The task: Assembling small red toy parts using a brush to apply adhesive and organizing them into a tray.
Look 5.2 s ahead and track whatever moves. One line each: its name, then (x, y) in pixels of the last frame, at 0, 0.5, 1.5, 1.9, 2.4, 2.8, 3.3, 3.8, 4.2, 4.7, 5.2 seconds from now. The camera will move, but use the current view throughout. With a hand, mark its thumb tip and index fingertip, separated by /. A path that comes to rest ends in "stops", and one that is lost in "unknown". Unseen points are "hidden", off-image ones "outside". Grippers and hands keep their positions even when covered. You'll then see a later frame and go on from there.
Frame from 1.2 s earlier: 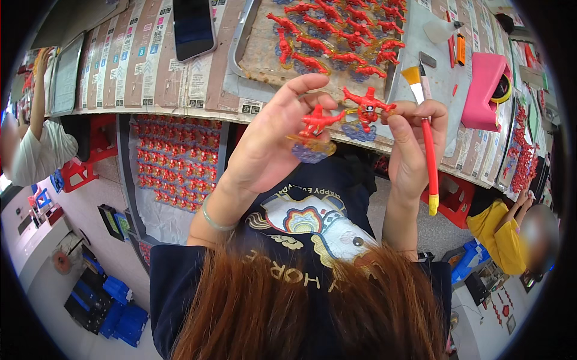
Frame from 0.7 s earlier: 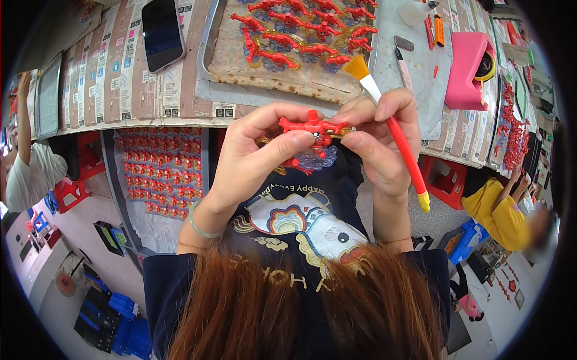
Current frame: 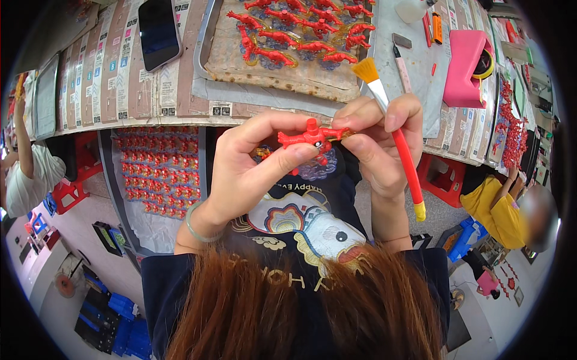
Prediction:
red-handled brush: (397, 137) (384, 126) (412, 124) (421, 122) (383, 150) (379, 158) (377, 160) (379, 139) (377, 146) (277, 141) (349, 95)
red toy figure on blue base: (264, 153) (283, 155) (299, 169) (293, 167) (288, 175) (268, 155) (266, 157) (275, 171) (274, 154) (239, 179) (145, 217)
red toy figure on blue base: (315, 144) (308, 119) (301, 115) (296, 120) (308, 122) (309, 125) (309, 130) (305, 117) (308, 101) (252, 144) (143, 207)
left hand: (308, 148)/(307, 120) (292, 109)/(298, 98) (317, 146)/(297, 68) (313, 149)/(298, 72) (310, 149)/(305, 83) (314, 150)/(305, 100) (311, 152)/(300, 110) (296, 120)/(299, 93) (257, 110)/(278, 82) (229, 152)/(249, 143) (140, 207)/(142, 211)
right hand: (347, 143)/(388, 122) (364, 115)/(365, 95) (357, 115)/(354, 105) (403, 105)/(386, 85) (335, 141)/(357, 126) (333, 144)/(362, 133) (330, 146)/(360, 136) (349, 133)/(357, 113) (335, 126)/(357, 104) (254, 137)/(244, 118) (319, 79)/(315, 58)

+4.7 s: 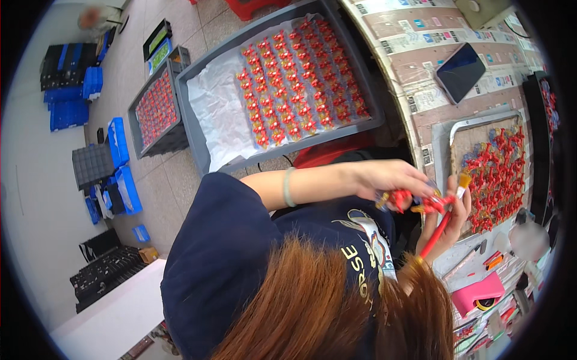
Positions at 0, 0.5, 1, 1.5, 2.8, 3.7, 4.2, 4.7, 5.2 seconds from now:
red-handled brush: (443, 221) (469, 246) (473, 245) (473, 246) (471, 246) (465, 228) (460, 249) (461, 271) (466, 282)
red toy figure on blue base: (397, 200) (223, 75) (221, 82) (220, 72) (235, 92) hidden hidden hidden hidden
red toy figure on blue base: (434, 204) (233, 69) (229, 84) hidden hidden hidden hidden hidden hidden
red toy figure on blue base: (467, 184) (467, 184) (467, 184) (467, 184) (467, 184) (467, 184) (445, 221) (444, 226) (450, 222)
left hand: (427, 191)/(428, 198) (233, 66)/(227, 69) (222, 76)/(220, 76) (222, 76)/(219, 73) (243, 92)/(237, 96) (273, 82)/(270, 77) (462, 216)/(473, 209) (464, 213)/(466, 207) (452, 239)/(470, 217)
right hand: (435, 201)/(451, 194) (472, 225)/(480, 216) (478, 223)/(484, 214) (478, 223)/(485, 212) (476, 224)/(481, 214) (471, 209)/(477, 206) (459, 231)/(470, 235) (458, 249)/(467, 258) (467, 262)/(473, 258)

